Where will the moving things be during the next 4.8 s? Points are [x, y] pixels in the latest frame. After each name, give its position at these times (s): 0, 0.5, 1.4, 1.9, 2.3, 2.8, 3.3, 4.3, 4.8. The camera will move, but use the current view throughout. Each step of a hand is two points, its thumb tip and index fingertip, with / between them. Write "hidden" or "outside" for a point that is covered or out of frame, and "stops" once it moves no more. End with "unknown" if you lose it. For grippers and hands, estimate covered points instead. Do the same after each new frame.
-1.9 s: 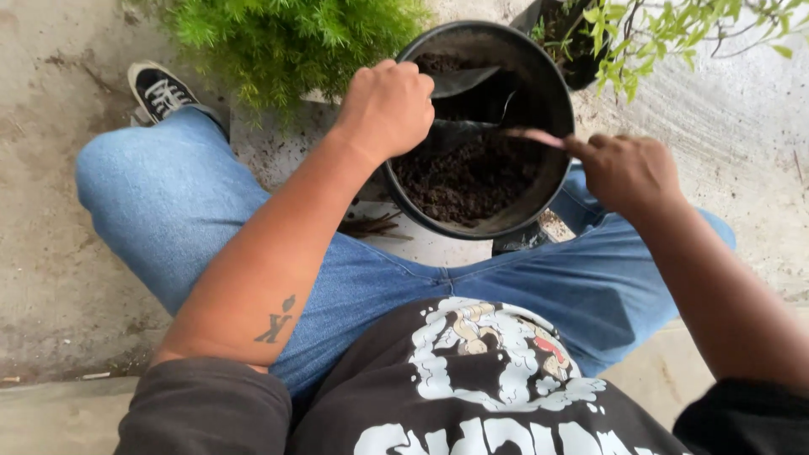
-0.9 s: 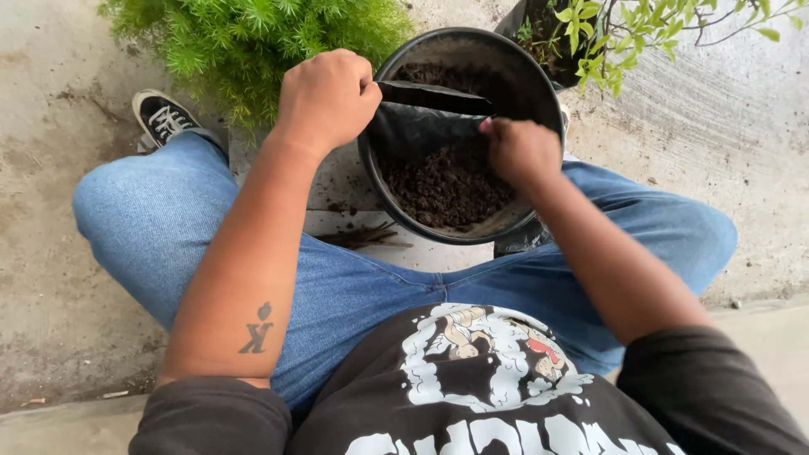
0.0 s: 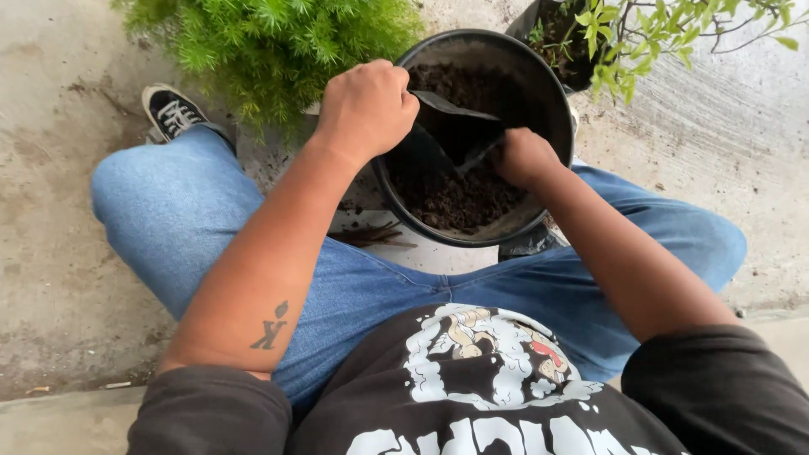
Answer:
pink garden scoop: [496, 152] [512, 144] [522, 91] [551, 97] [530, 144] [521, 168] [548, 122] [535, 108] [519, 145]
right hand: [499, 156]/[506, 155] [530, 155]/[532, 162] [530, 110]/[543, 115] [569, 121]/[575, 128] [540, 160]/[546, 165] [532, 183]/[531, 198] [569, 138]/[577, 145] [552, 118]/[559, 119] [524, 149]/[528, 155]

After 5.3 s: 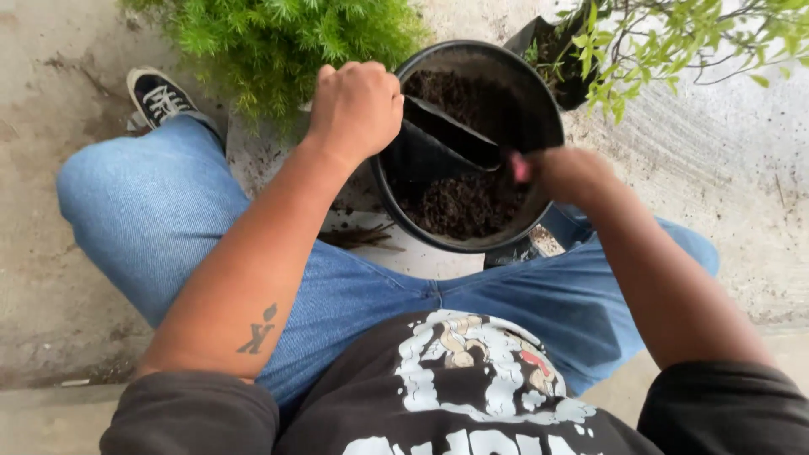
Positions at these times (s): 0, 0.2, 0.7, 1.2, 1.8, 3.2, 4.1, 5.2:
pink garden scoop: [517, 167] [532, 128] [515, 175] [540, 157] [530, 182] [522, 151] [513, 165] [496, 170]
right hand: [524, 202]/[529, 183] [537, 136]/[545, 132] [526, 187]/[523, 189] [556, 169]/[552, 160] [562, 195]/[554, 190] [546, 165]/[543, 161] [536, 174]/[534, 175] [528, 191]/[517, 179]

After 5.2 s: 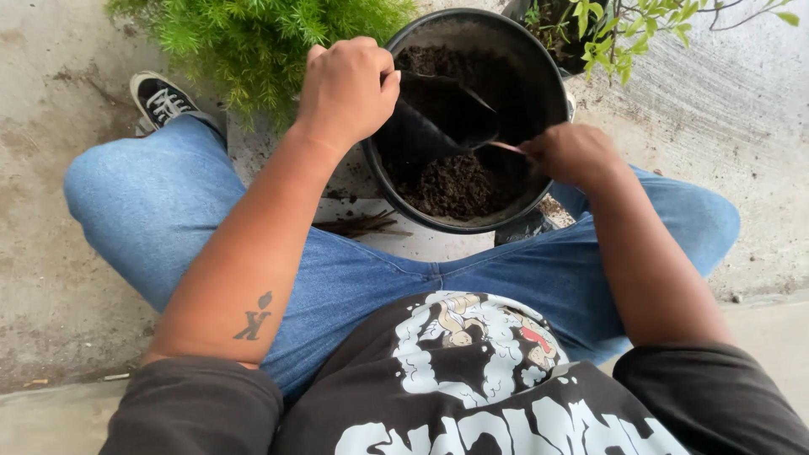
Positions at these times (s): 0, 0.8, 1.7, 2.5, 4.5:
pink garden scoop: [502, 147] [560, 138] [522, 133] stops
black plastic grow bag: [439, 121] [444, 113] [490, 65] [498, 75] [520, 86]
left hand: [389, 71]/[382, 89] [407, 94]/[392, 98] [448, 40]/[446, 48] [449, 59]/[444, 58] outside
right hand: [537, 166]/[525, 154] [489, 131]/[501, 137] [542, 58]/[543, 65] [553, 70]/[557, 78] [546, 130]/[546, 131]

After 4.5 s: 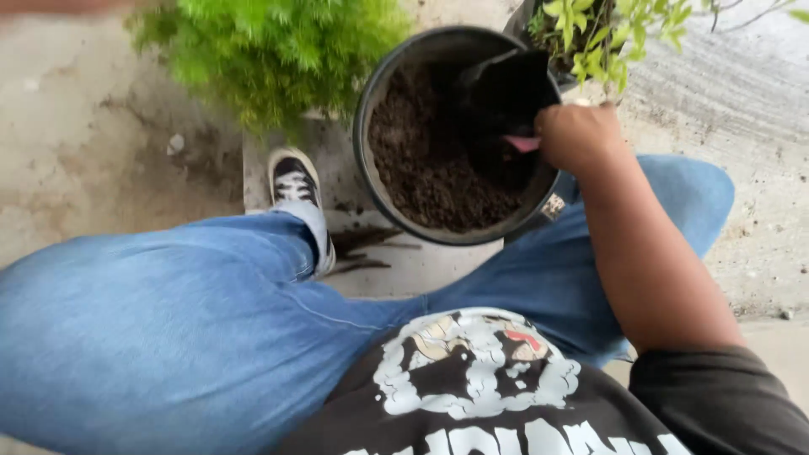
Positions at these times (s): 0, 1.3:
left hand: [318, 14]/[337, 3] [444, 132]/[473, 95]
right hand: [549, 137]/[549, 137] [580, 143]/[570, 137]

